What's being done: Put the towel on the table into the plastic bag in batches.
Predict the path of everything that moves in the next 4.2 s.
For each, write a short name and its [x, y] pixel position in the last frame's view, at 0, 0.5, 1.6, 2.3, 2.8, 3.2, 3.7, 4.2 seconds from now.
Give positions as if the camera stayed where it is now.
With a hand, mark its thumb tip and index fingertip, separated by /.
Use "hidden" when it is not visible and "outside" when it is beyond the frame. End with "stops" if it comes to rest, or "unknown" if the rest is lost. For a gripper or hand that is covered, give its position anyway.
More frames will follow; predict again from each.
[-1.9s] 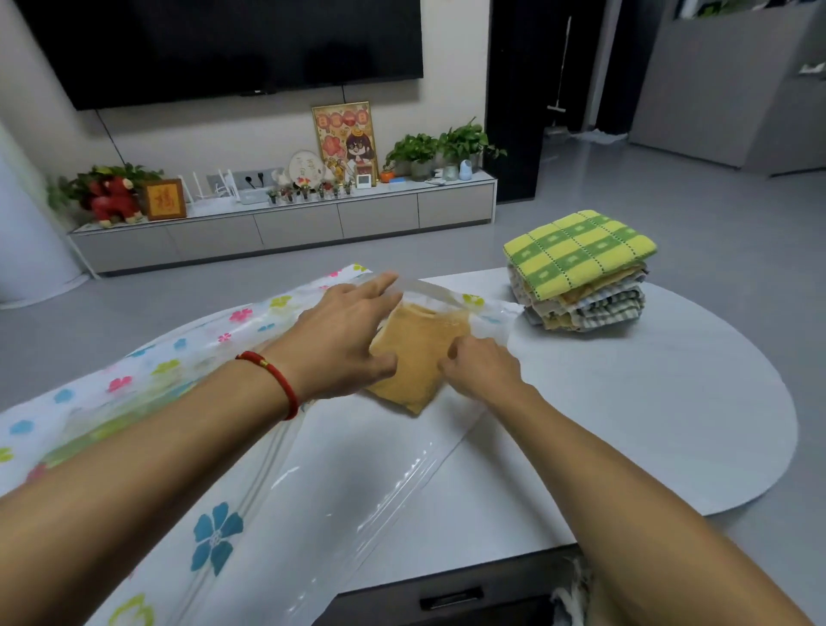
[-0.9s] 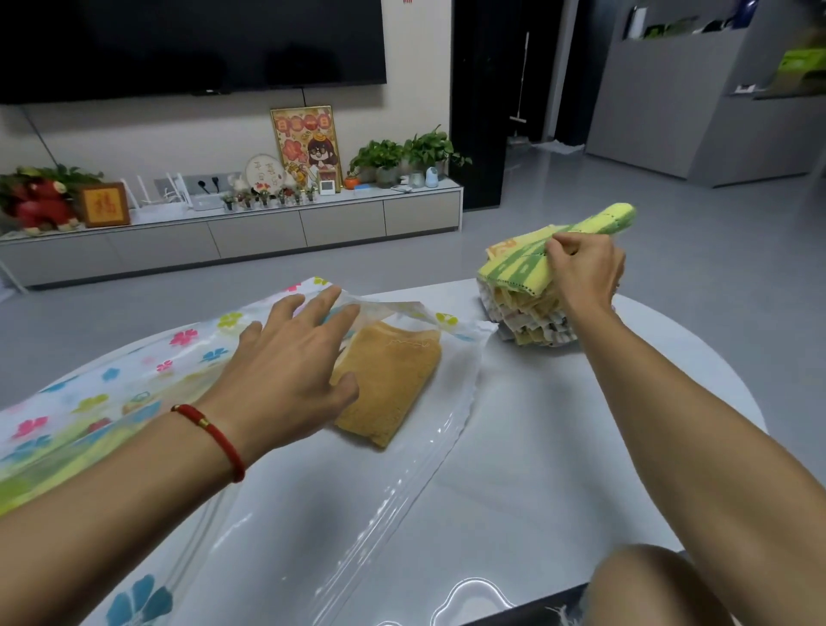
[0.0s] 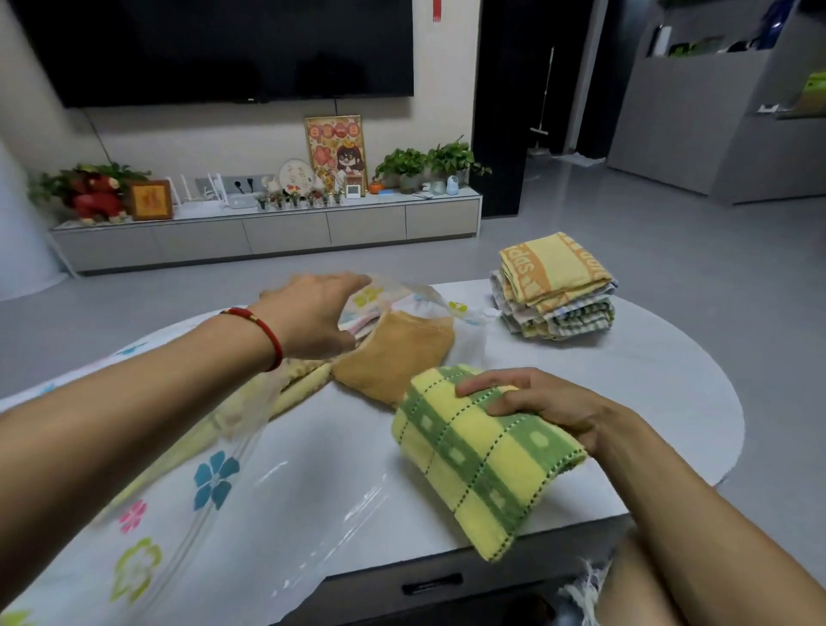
clear flower-print plastic bag: [245, 432] [249, 442] [304, 393] [285, 389] [206, 444] [208, 426] [207, 439] [212, 444]
green and yellow checked towel: [484, 454] [310, 438] [318, 450] stops
yellow towel with orange lettered band: [552, 267] [552, 267] [540, 265] [548, 289] [492, 471] [241, 436] [175, 519] [194, 540]
left hand: [356, 338]/[370, 274] [347, 317]/[367, 254] [364, 388]/[366, 340] [323, 410]/[336, 359] [234, 552]/[236, 465] [110, 549]/[172, 374] [128, 588]/[169, 412] [207, 533]/[210, 403]
right hand: [485, 408]/[459, 392] [324, 458]/[319, 434] [562, 269]/[559, 263] [551, 266]/[532, 261] [496, 445]/[461, 410] [240, 430]/[223, 395] [139, 622]/[124, 562] [228, 546]/[216, 522]

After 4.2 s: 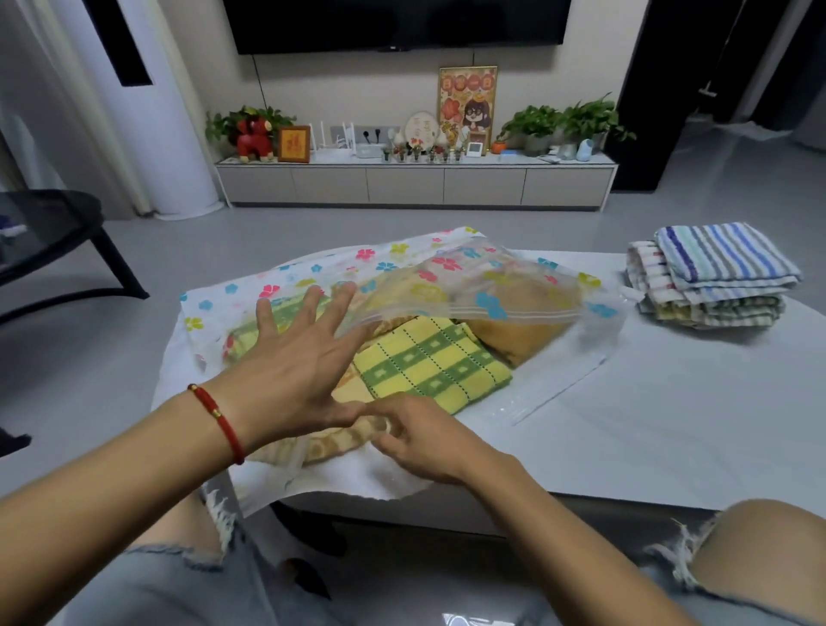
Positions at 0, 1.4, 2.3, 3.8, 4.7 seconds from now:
clear flower-print plastic bag: [381, 342] [461, 308] [413, 328] [477, 311] [371, 344]
blue striped towel: [725, 253] [718, 250] [527, 285] [517, 301] [517, 301]
white towel with red, blue and brown stripes: [656, 274] [656, 274] [656, 274] [688, 267] [495, 347]
left hand: [373, 408]/[380, 309] [535, 283]/[532, 236] [495, 265]/[515, 188] [547, 275]/[563, 218] [435, 294]/[423, 266]
right hand: [371, 430]/[359, 410] [736, 251]/[745, 233] [525, 304]/[524, 293] [709, 278]/[728, 247] [528, 342]/[514, 306]

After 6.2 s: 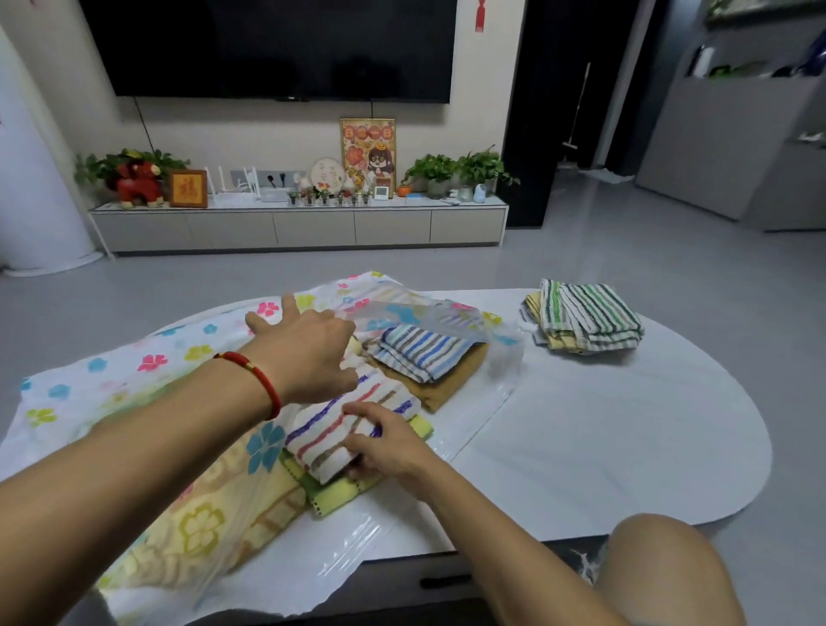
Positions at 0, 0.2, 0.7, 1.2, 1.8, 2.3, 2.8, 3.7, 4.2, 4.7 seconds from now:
clear flower-print plastic bag: [265, 426] [260, 418] [340, 377] [377, 358] [275, 417] [257, 441] [252, 442] [268, 414] [276, 424] [283, 431]
green and white striped towel: [589, 314] [589, 314] [583, 307] [581, 310] [593, 388] [524, 472] [515, 459] [266, 457] [238, 480] [251, 454]
left hand: [358, 373]/[353, 328] [380, 377]/[381, 329] [440, 346]/[443, 322] [431, 339]/[429, 314] [346, 420]/[346, 361] [352, 425]/[350, 368] [341, 431]/[344, 389] [204, 567]/[235, 413] [186, 609]/[239, 434] [289, 502]/[308, 405]
right hand: [349, 443]/[342, 408] [409, 447]/[391, 438] [609, 327]/[600, 319] [600, 309]/[606, 285] [605, 342]/[576, 337] [506, 477]/[533, 461] [539, 450]/[554, 418] [289, 433]/[287, 396] [216, 527]/[195, 514] [331, 509]/[314, 488]

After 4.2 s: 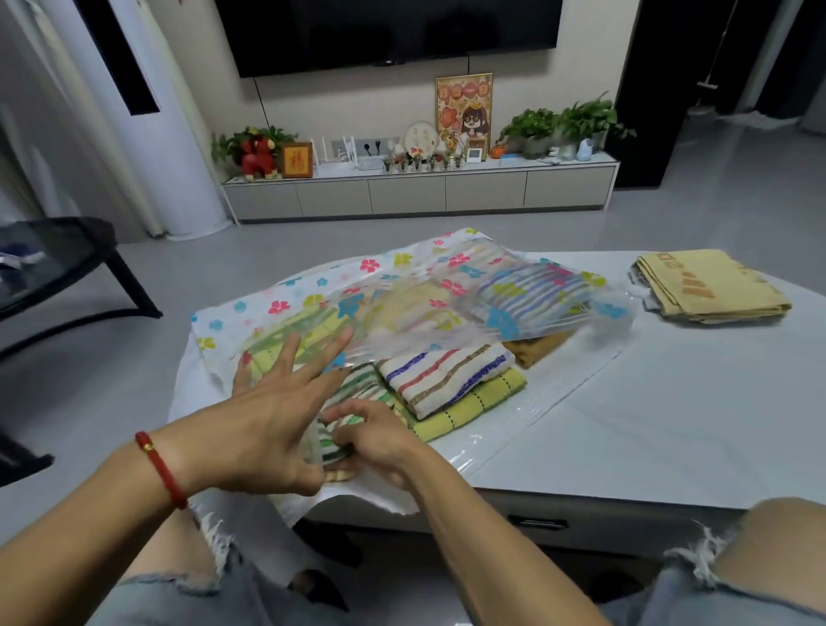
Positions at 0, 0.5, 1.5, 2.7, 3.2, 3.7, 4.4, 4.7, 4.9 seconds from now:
clear flower-print plastic bag: [394, 348] [400, 359] [495, 310] [417, 322] [429, 334] [471, 329] [452, 324] [406, 347] [387, 358]
green and white striped towel: [355, 400] [313, 413] stops
yellow towel with orange logo: [710, 284] [710, 284] [696, 280] [517, 285] [527, 287] [529, 295] stops
grey towel: [643, 292] [643, 292] [643, 292] [643, 292] [643, 292] [702, 288] [698, 334] [689, 383] [675, 401]
left hand: [329, 477]/[363, 355] [401, 417]/[417, 339] [545, 282]/[548, 238] [523, 235]/[539, 184] [529, 271]/[550, 220] [543, 286]/[558, 250] [523, 299]/[538, 261] [472, 324]/[478, 306] [438, 354]/[443, 324]
right hand: [338, 436]/[322, 422] [432, 435]/[417, 417] [734, 286]/[756, 281] [530, 288]/[533, 267] [550, 281]/[552, 266] [717, 310]/[719, 316] [705, 352]/[778, 342] [712, 380]/[715, 375] [708, 382]/[700, 377]

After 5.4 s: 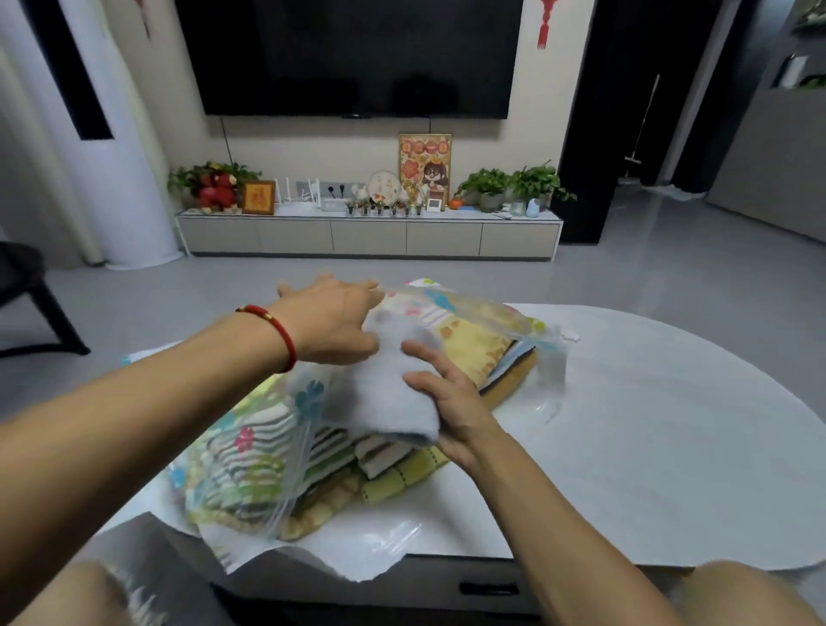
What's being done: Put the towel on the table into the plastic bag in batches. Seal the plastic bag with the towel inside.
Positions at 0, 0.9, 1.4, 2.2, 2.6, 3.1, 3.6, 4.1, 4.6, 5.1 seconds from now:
clear flower-print plastic bag: [348, 413] [324, 413] [380, 387] [377, 389] [376, 393] [416, 389] [436, 391] [429, 393] stops
small white sealing clip: [568, 336] [568, 336] [568, 336] [568, 336] [595, 380] [634, 443] [643, 449] [630, 446] hidden hidden
left hand: [373, 339]/[386, 295] [410, 459]/[426, 400] [368, 448]/[394, 414] [338, 460]/[380, 413] [465, 488]/[465, 470] [630, 456]/[591, 428] [632, 439]/[629, 437] [624, 442]/[619, 443] [598, 458]/[599, 457] [598, 457]/[603, 462]
right hand: [398, 382]/[393, 357] [542, 401]/[552, 339] [570, 413]/[523, 380] [424, 500]/[406, 471] [628, 405]/[626, 400] [620, 430]/[623, 433] [633, 442]/[641, 441] [632, 434]/[641, 449] [627, 429]/[641, 450] [643, 448]/[649, 468]

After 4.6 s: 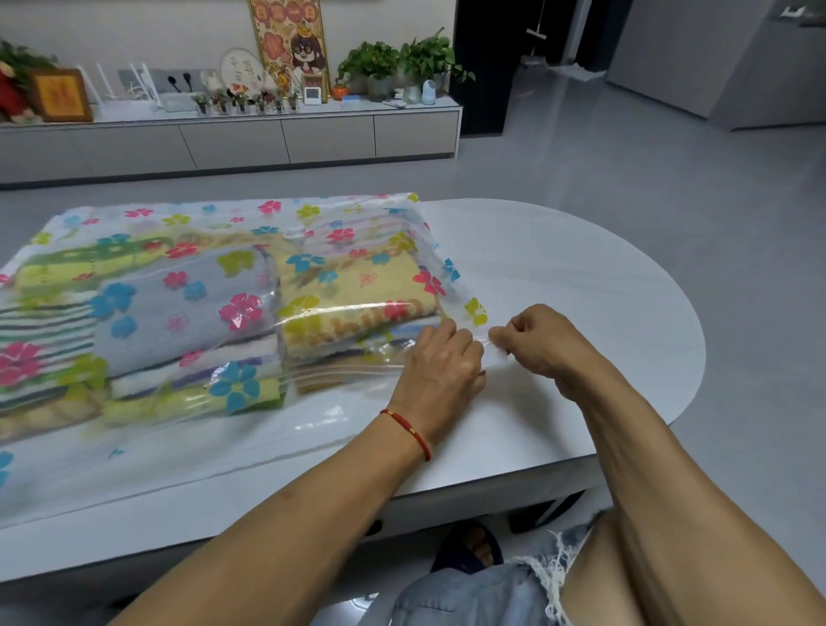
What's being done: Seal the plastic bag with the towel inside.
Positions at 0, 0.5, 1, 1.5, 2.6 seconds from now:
clear flower-print plastic bag: [213, 342] [207, 343] [200, 347] [171, 347] [187, 342]
left hand: [463, 370]/[461, 370] [459, 371]/[463, 377] [444, 376]/[436, 376] [363, 405]/[352, 398] [67, 496]/[67, 494]
right hand: [496, 331]/[509, 352] [509, 350]/[513, 372] [517, 351]/[521, 372] [436, 379]/[432, 337] [202, 477]/[174, 453]

